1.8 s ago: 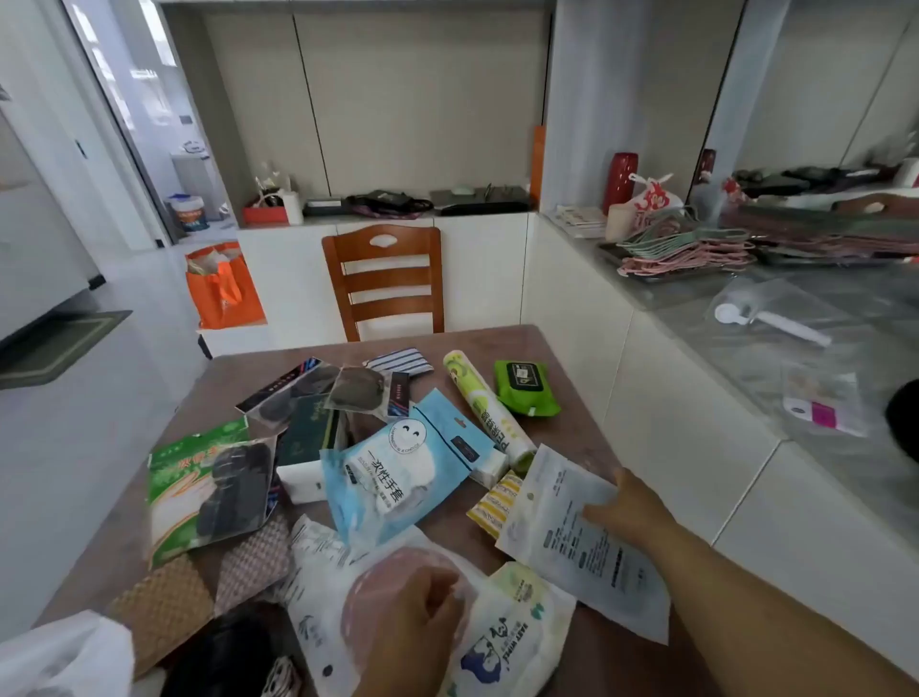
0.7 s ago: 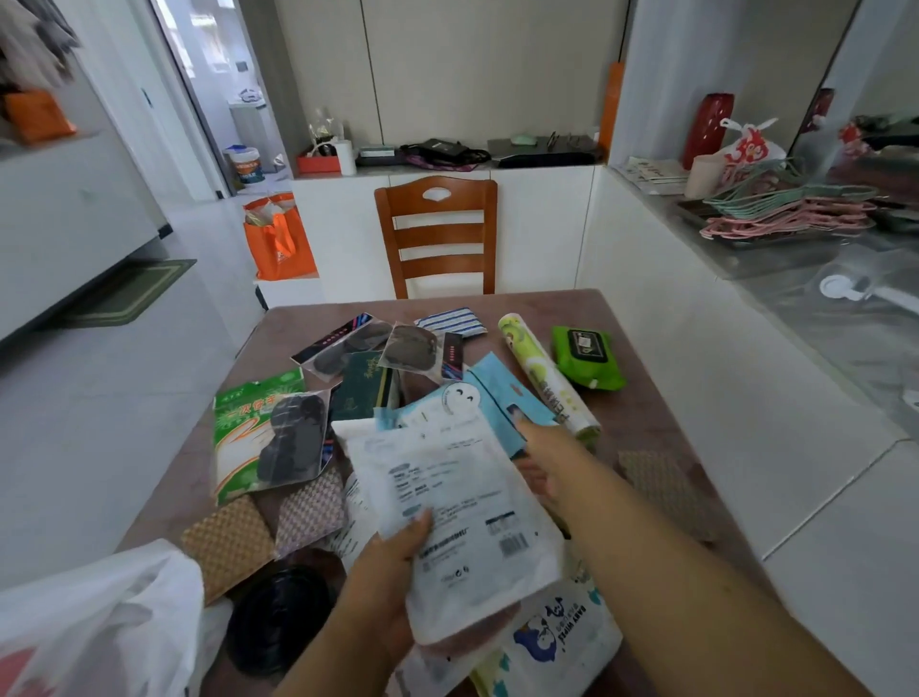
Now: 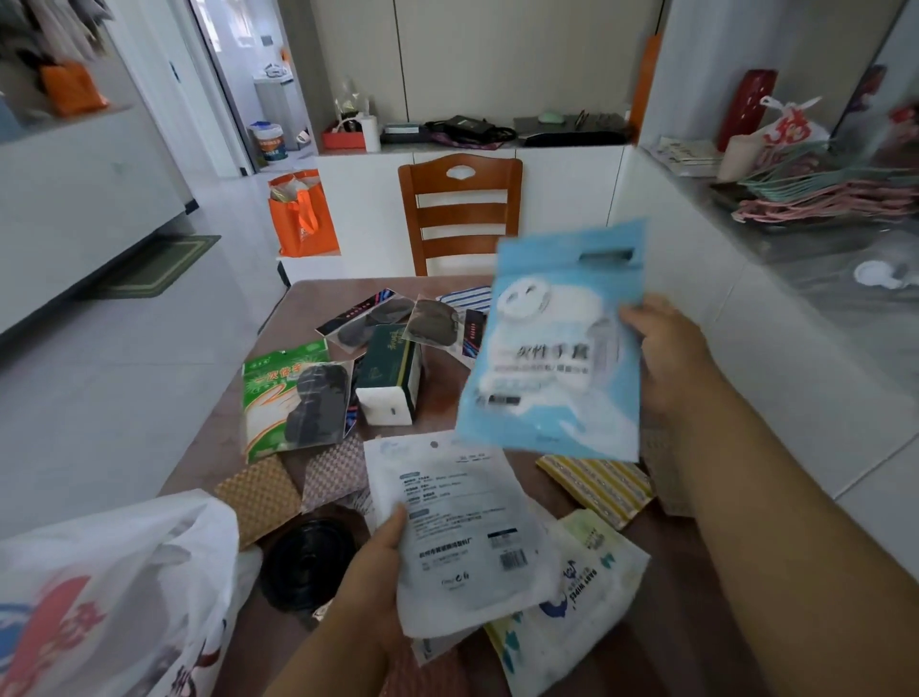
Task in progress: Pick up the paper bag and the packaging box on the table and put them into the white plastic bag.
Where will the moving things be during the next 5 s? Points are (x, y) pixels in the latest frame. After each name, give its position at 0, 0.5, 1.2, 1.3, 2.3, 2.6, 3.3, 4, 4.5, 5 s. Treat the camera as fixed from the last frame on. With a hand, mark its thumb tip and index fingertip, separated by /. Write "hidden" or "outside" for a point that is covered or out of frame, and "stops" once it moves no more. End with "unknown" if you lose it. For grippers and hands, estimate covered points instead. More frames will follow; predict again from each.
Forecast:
small white printed pouch: (457, 529) (435, 533) (396, 540) (398, 538) (454, 458) (444, 441) (451, 486) (411, 450) (414, 456) (421, 429)
blue disposable glove pack: (557, 345) (433, 519) (471, 626) (469, 634) (458, 558) (437, 528) (443, 547) (457, 545) (456, 541) (465, 543)
packaged black eye mask: (320, 402) (320, 402) (320, 402) (320, 402) (320, 402) (319, 397) (425, 380) (473, 450) (474, 457) (514, 537)
packaged dark eye mask: (439, 323) (439, 323) (439, 323) (439, 323) (439, 323) (439, 323) (439, 323) (439, 323) (451, 321) (484, 441)
left hand: (408, 504)/(454, 510) (410, 525)/(429, 514) (329, 493)/(418, 476) (357, 501)/(433, 490) (338, 400)/(327, 422) (322, 397)/(294, 421) (383, 397)/(384, 413) (392, 355)/(376, 347) (448, 345)/(449, 341) (469, 491)/(463, 498)
right hand: (617, 312)/(606, 302) (515, 473)/(522, 484) (452, 590)/(438, 543) (435, 579)/(429, 554) (486, 462)/(480, 451) (473, 444)/(467, 432) (493, 449)/(478, 457) (484, 455)/(493, 448) (490, 452)/(489, 459) (494, 454)/(495, 462)

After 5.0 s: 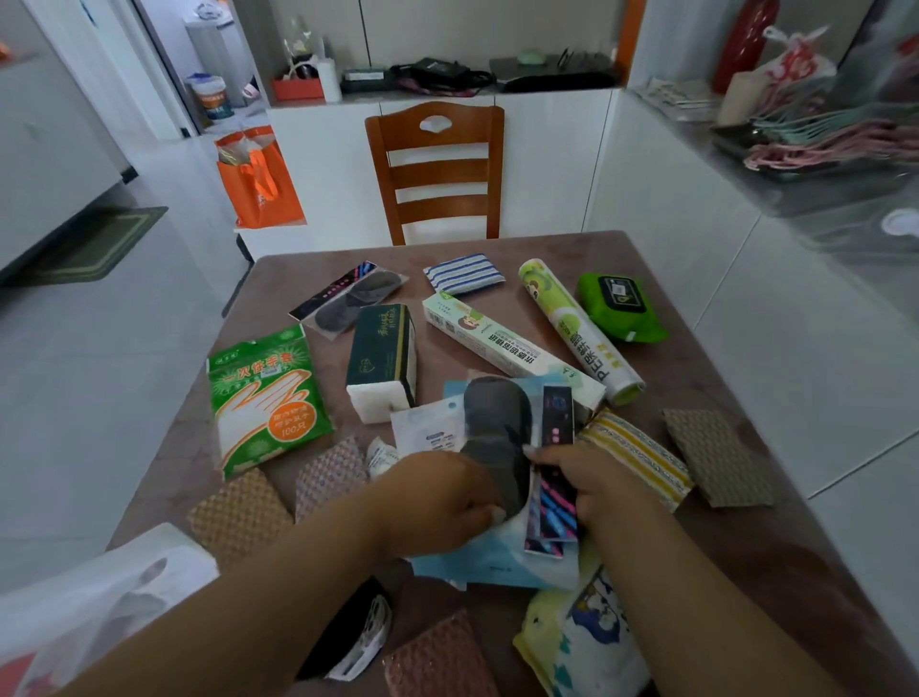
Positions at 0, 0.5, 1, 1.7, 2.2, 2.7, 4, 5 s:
small white printed pouch: (428, 430) (435, 384) (413, 375) (428, 338) (467, 328) (358, 469) hidden hidden
blue disposable glove pack: (495, 563) (502, 490) (472, 471) (486, 467) (486, 461) (417, 646) outside outside
packaged black eye mask: (546, 546) (555, 469) (518, 445) hidden hidden hidden hidden hidden
packaged dark eye mask: (503, 438) (510, 368) (483, 364) (542, 390) (555, 439) (568, 586) hidden hidden
packaged grey-black eye mask: (349, 299) (349, 299) (349, 292) (490, 339) (530, 351) (487, 429) outside outside
white plastic shopping bag: (93, 604) (93, 604) (93, 604) (93, 604) (93, 604) (93, 604) outside outside
left hand: (499, 507)/(488, 510) (338, 299)/(347, 306) (360, 301)/(345, 324) (520, 382)/(473, 411) (465, 373)/(461, 409) (63, 519)/(143, 539) outside outside
right hand: (515, 452)/(516, 461) (529, 383)/(525, 385) (496, 376)/(488, 381) (542, 345)/(520, 355) (540, 370)/(554, 369) (512, 485)/(497, 487) outside outside

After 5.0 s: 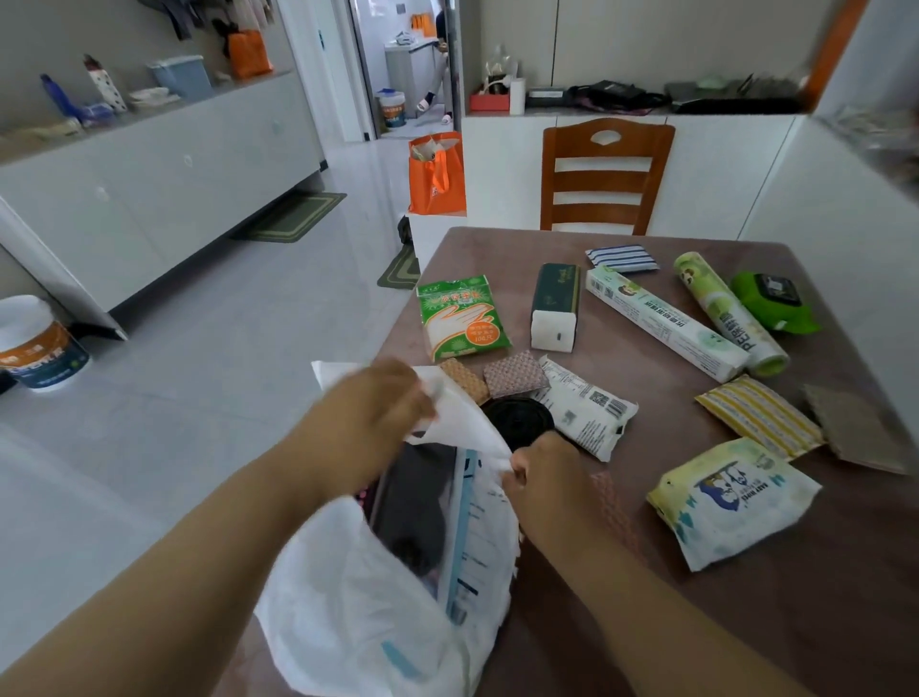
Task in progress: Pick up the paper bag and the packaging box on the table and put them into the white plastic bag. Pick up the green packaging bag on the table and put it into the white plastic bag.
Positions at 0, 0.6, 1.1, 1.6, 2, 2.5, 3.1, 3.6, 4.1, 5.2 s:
white plastic shopping bag: (388, 560) (416, 557) (431, 551) (427, 540) (393, 554) (414, 468) stops
green disposable glove pack: (461, 318) (461, 318) (461, 318) (461, 318) (461, 318) (461, 318) (459, 312) (495, 258) (632, 358) (677, 450)
left hand: (434, 373)/(435, 419) (467, 424)/(494, 452) (447, 375)/(505, 408) (502, 457)/(497, 460) (448, 319)/(465, 415) (452, 249)/(447, 290) (458, 316)/(456, 323) (495, 256)/(495, 259) (633, 357)/(630, 357) (592, 419)/(614, 452)
right hand: (504, 463)/(530, 485) (508, 463)/(495, 438) (493, 438)/(504, 430) (538, 409)/(532, 429) (546, 360)/(535, 383) (526, 289)/(523, 310) (477, 282)/(472, 317) (613, 274)/(592, 299) (776, 412)/(777, 439) (707, 419)/(691, 415)

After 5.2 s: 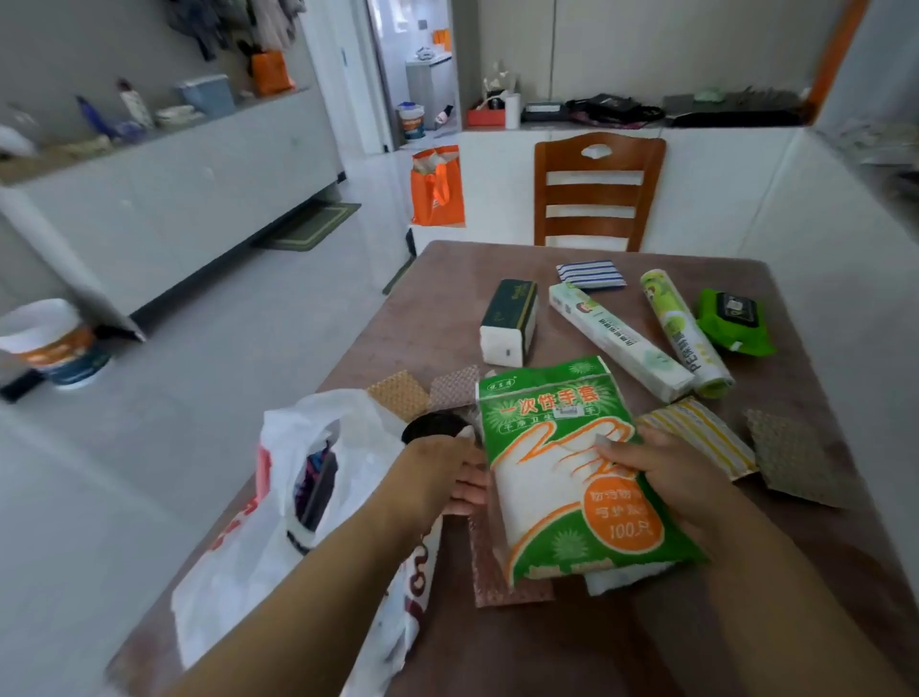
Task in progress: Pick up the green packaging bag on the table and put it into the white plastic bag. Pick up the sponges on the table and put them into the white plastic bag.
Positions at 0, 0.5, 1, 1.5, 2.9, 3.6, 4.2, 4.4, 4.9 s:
white plastic shopping bag: (302, 532) (285, 574) (214, 604) (269, 581) (370, 518) stops
green disposable glove pack: (574, 471) (464, 607) (357, 602) (300, 526) (333, 506) stops
pink sponge: (503, 575) (503, 575) (503, 575) (503, 575) (488, 369) (459, 368) (564, 370) (587, 389) (587, 401)
golden tan sponge: (398, 395) (398, 395) (398, 395) (398, 395) (398, 395) (398, 387) (515, 358) (539, 381) hidden
yellow striped sponge: (701, 437) (701, 437) (701, 437) (701, 437) (701, 437) (701, 437) (701, 437) (670, 424) (650, 394)
left hand: (478, 438)/(500, 472) (330, 538)/(334, 591) (69, 526)/(118, 590) (62, 518)/(100, 594) (428, 300)/(415, 329) (410, 365)/(388, 373) (562, 345)/(540, 352) (581, 363)/(557, 368) (596, 360)/(574, 383)
right hand: (589, 443)/(580, 437) (473, 564)/(471, 533) (379, 577)/(380, 577) (316, 506)/(336, 522) (501, 338)/(501, 347) (451, 353)/(473, 360) (639, 355)/(650, 368) (660, 422)/(709, 414) (652, 357)/(643, 371)

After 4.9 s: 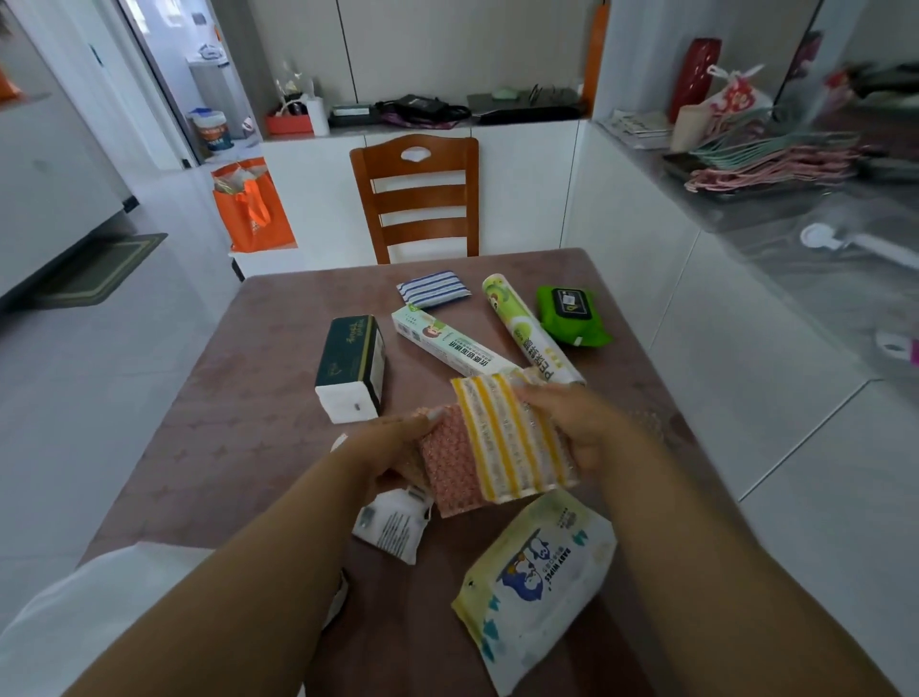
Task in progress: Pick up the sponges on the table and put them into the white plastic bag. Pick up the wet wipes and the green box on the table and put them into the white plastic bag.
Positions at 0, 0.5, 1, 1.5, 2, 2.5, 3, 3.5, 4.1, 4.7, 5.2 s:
white plastic shopping bag: (93, 611) (93, 611) (93, 611) (93, 611) (93, 611) outside outside (232, 675) (260, 675) stops
pink sponge: (451, 463) hidden hidden hidden outside outside hidden hidden hidden hidden hidden
yellow striped sponge: (514, 434) (513, 463) (480, 462) (422, 523) (300, 640) outside outside outside stops
grey-brown sponge: (649, 428) (649, 428) (615, 433) (500, 506) (401, 610) outside (150, 696) outside stops
yellow-white baby wipes pack: (536, 582) (536, 582) (536, 582) (536, 582) (536, 582) (536, 582) (536, 582) (536, 582) (536, 582) (536, 582) (523, 603)
left hand: (451, 409)/(437, 432) (517, 439)/(458, 420) (485, 433)/(448, 428) (413, 453)/(427, 460) (106, 609)/(247, 607) outside outside outside outside (403, 363)/(374, 443) (413, 425)/(391, 467)
right hand: (507, 391)/(503, 405) (534, 390)/(540, 403) (611, 412)/(636, 413) (474, 492)/(464, 485) (347, 673)/(333, 635) outside outside (117, 650)/(194, 696) (335, 508)/(340, 567) (460, 437)/(467, 468) (507, 585)/(511, 541)

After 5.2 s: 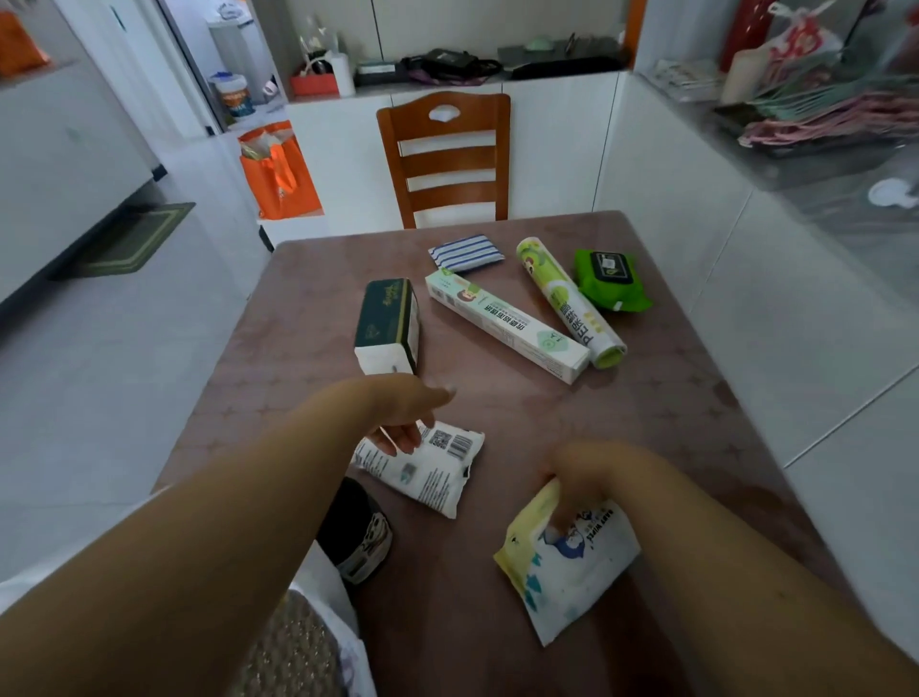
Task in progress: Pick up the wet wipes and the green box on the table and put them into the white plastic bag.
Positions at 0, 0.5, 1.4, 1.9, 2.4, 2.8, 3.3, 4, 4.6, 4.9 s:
white plastic shopping bag: (309, 618) (309, 618) (309, 618) (309, 618) (309, 618) (309, 618) (309, 618) outside outside outside
yellow-white baby wipes pack: (567, 558) (540, 535) (518, 375) (534, 319) (525, 321) (539, 350) (439, 632) outside outside outside
green wipes pack with black lid: (610, 279) (610, 279) (610, 279) (603, 276) (587, 228) (511, 294) (461, 443) outside outside outside
left hand: (454, 386)/(430, 427) (443, 397)/(425, 431) (503, 335)/(511, 352) (509, 303)/(528, 312) (486, 295)/(517, 308) (495, 275)/(518, 282) (400, 357)/(390, 425) outside outside outside
right hand: (547, 542)/(549, 501) (518, 472)/(533, 475) (571, 316)/(548, 346) (616, 262)/(636, 284) (618, 213)/(613, 225) (539, 281)/(552, 303) (472, 410)/(432, 402) outside (138, 644)/(172, 627) (255, 533)/(248, 551)

